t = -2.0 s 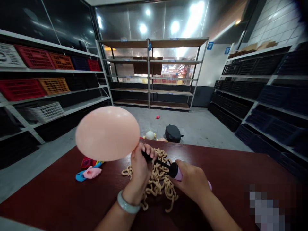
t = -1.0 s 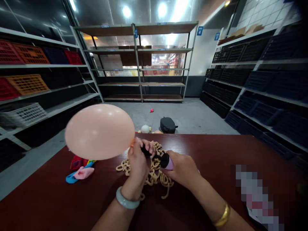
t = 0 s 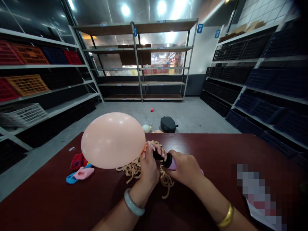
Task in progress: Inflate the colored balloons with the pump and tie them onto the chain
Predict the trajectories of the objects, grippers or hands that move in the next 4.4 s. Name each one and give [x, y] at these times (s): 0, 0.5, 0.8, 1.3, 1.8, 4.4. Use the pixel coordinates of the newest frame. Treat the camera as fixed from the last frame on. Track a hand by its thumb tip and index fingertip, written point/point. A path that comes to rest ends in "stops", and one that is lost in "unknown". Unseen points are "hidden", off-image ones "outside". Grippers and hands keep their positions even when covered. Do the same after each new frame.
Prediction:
peach balloon: [113, 140] [74, 144] [114, 134] [93, 129] [104, 134] [166, 114]
pink and black hand pump: [174, 164] [178, 164] [174, 165] [174, 165] [177, 164] [206, 168]
left hand: [152, 142]/[156, 150] [120, 133]/[126, 141] [148, 140]/[152, 148] [131, 134]/[135, 142] [137, 136]/[141, 144] [165, 149]/[163, 149]

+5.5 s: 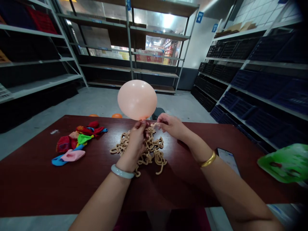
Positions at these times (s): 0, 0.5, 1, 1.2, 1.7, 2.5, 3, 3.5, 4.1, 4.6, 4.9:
peach balloon: [137, 100] [144, 110] [145, 110] [152, 103] [153, 103] [138, 93] [150, 109] [156, 110] [155, 106] [151, 105] [151, 106]
left hand: [148, 120]/[146, 124] [150, 122]/[150, 126] [151, 123]/[152, 128] [151, 125]/[152, 126] [151, 125]/[151, 126] [149, 125]/[146, 126] [149, 123]/[150, 127] [154, 127]/[156, 127] [154, 129]/[156, 130] [155, 132]/[156, 130] [154, 130]/[157, 128]
right hand: [157, 124]/[159, 124] [159, 122]/[156, 122] [156, 130]/[155, 130] [155, 129]/[155, 129] [146, 120]/[143, 121] [144, 127]/[141, 128] [153, 127]/[152, 130] [159, 131]/[155, 130] [159, 130]/[158, 129] [157, 131]/[158, 129] [160, 129]/[159, 130]

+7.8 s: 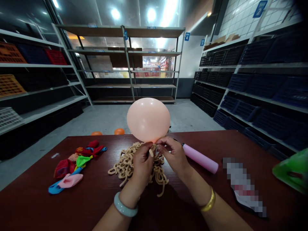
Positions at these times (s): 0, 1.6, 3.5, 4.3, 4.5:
red balloon: [98, 151] [98, 151] [106, 132] [154, 150] [151, 148]
left hand: [154, 148]/[156, 146] [157, 147]/[159, 144] [123, 141]/[107, 137] [159, 146]/[161, 149] [153, 143]/[155, 144]
right hand: [159, 146]/[157, 145] [157, 140]/[157, 140] [114, 122]/[118, 125] [166, 122]/[163, 120] [174, 135]/[172, 130]

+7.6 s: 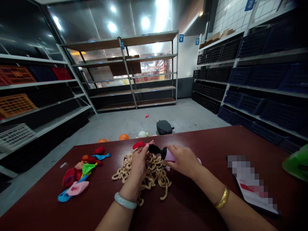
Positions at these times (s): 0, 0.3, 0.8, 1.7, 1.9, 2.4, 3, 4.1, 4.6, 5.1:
pink and black hand pump: [171, 155] [170, 155] [171, 156] [168, 159] [165, 161] [165, 164] [163, 161] [166, 161] [167, 162] [169, 160]
red balloon: [139, 145] [139, 143] [142, 142] [139, 144] [131, 144] [105, 138] [129, 140] [128, 142] [93, 141] [122, 140]
left hand: [149, 144]/[152, 143] [147, 143]/[148, 140] [150, 144]/[153, 141] [147, 144]/[148, 144] [140, 142]/[140, 144] [115, 140]/[117, 142] [144, 144]/[146, 147] [148, 147]/[149, 150] [116, 139]/[118, 141] [144, 146]/[145, 148]
right hand: [167, 162]/[166, 148] [163, 161]/[164, 147] [164, 162]/[168, 157] [161, 164]/[165, 155] [161, 167]/[164, 159] [161, 169]/[163, 159] [159, 166]/[161, 156] [165, 168]/[165, 159] [164, 167]/[166, 159] [166, 165]/[167, 156]

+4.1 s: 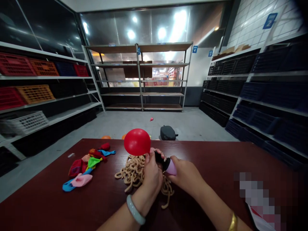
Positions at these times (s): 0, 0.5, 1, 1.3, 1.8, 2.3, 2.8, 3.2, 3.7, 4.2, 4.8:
red balloon: [137, 142] [106, 135] [133, 139] [136, 139] [104, 135] [135, 139] [106, 137] [112, 140] [132, 139] [98, 138] [129, 139]
left hand: [156, 149]/[156, 153] [127, 137]/[128, 140] [152, 148]/[153, 150] [156, 149]/[156, 152] [125, 137]/[127, 140] [155, 150]/[156, 152] [130, 139]/[130, 142] [134, 144]/[135, 146] [154, 149]/[154, 152] [123, 138]/[125, 142] [154, 150]/[155, 153]

